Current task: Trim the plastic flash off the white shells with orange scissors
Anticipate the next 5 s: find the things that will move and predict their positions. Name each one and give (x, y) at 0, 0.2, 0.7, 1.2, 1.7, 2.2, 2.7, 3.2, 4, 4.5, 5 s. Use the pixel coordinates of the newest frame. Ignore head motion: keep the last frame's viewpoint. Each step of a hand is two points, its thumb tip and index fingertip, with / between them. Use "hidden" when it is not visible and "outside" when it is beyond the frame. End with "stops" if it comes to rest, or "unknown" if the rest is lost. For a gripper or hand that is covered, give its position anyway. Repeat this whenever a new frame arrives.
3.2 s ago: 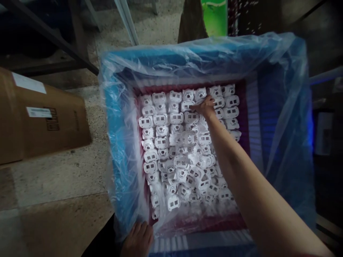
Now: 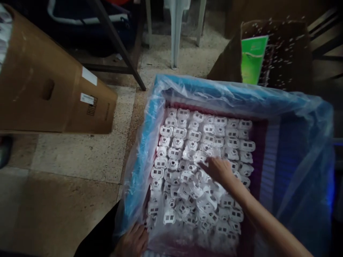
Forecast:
translucent plastic sheet with white shells: (196, 189) (192, 186) (190, 185) (195, 181) (197, 179) (198, 180) (200, 184) (206, 175) (207, 179) (198, 174) (205, 190)
left hand: (147, 235)/(148, 234) (148, 239)/(148, 235) (148, 236)/(150, 238) (170, 225)/(169, 227) (178, 215)/(187, 207) (170, 207)/(180, 207) (175, 204)/(182, 207) (203, 203)/(206, 200) (210, 195)/(203, 183) (211, 196)/(203, 186) (230, 220)/(219, 214)
right hand: (197, 163)/(202, 166) (171, 120)/(173, 123) (168, 128)/(168, 131) (183, 216)/(180, 220) (188, 237)/(182, 234) (258, 148)/(258, 133) (267, 159)/(263, 158) (209, 191)/(204, 190) unknown

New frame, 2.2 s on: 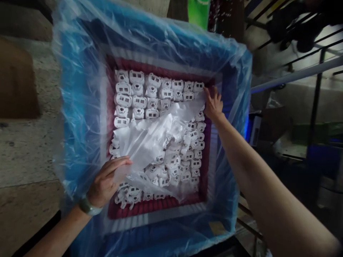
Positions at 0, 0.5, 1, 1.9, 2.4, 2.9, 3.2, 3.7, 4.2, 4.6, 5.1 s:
translucent plastic sheet with white shells: (161, 146) (164, 149) (167, 138) (168, 142) (163, 143) (167, 152) (175, 164) (220, 249) hidden hidden hidden
left hand: (124, 172)/(133, 167) (128, 167)/(136, 167) (153, 155)/(157, 153) (163, 148)/(159, 143) (163, 149)/(159, 145) (176, 159)/(170, 160) (183, 178)/(171, 179) unknown
right hand: (205, 104)/(205, 90) (211, 112)/(208, 112) (162, 145)/(159, 147) unknown

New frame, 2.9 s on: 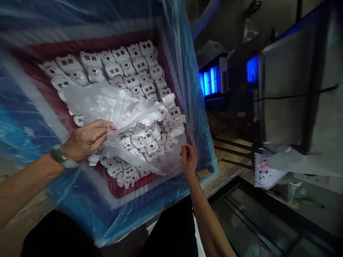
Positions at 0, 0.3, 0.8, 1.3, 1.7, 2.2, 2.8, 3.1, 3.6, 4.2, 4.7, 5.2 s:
translucent plastic sheet with white shells: (137, 132) (133, 148) hidden hidden hidden hidden hidden hidden hidden hidden hidden hidden
left hand: (111, 133)/(114, 137) (93, 146)/(96, 151) unknown
right hand: (184, 148)/(183, 147) (196, 163)/(194, 160) outside unknown

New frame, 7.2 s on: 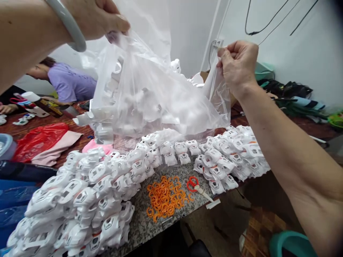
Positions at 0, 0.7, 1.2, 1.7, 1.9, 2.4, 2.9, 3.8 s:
translucent plastic sheet with white shells: (153, 96) (178, 111) (179, 116) (184, 120) (185, 121) (186, 124) (186, 126) (186, 127)
right hand: (217, 50)/(218, 56) (214, 81)/(214, 85) (214, 94)/(213, 97) (224, 95)/(223, 98) (222, 99)/(222, 102) (222, 101)/(221, 105) (221, 106)/(220, 110) (220, 116)/(219, 118)

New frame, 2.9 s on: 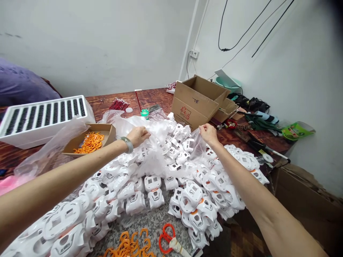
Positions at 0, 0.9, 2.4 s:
left hand: (150, 135)/(147, 140) (152, 137)/(150, 134) (144, 153)/(145, 134)
right hand: (200, 126)/(199, 130) (200, 136)/(199, 138) (198, 137)/(200, 137)

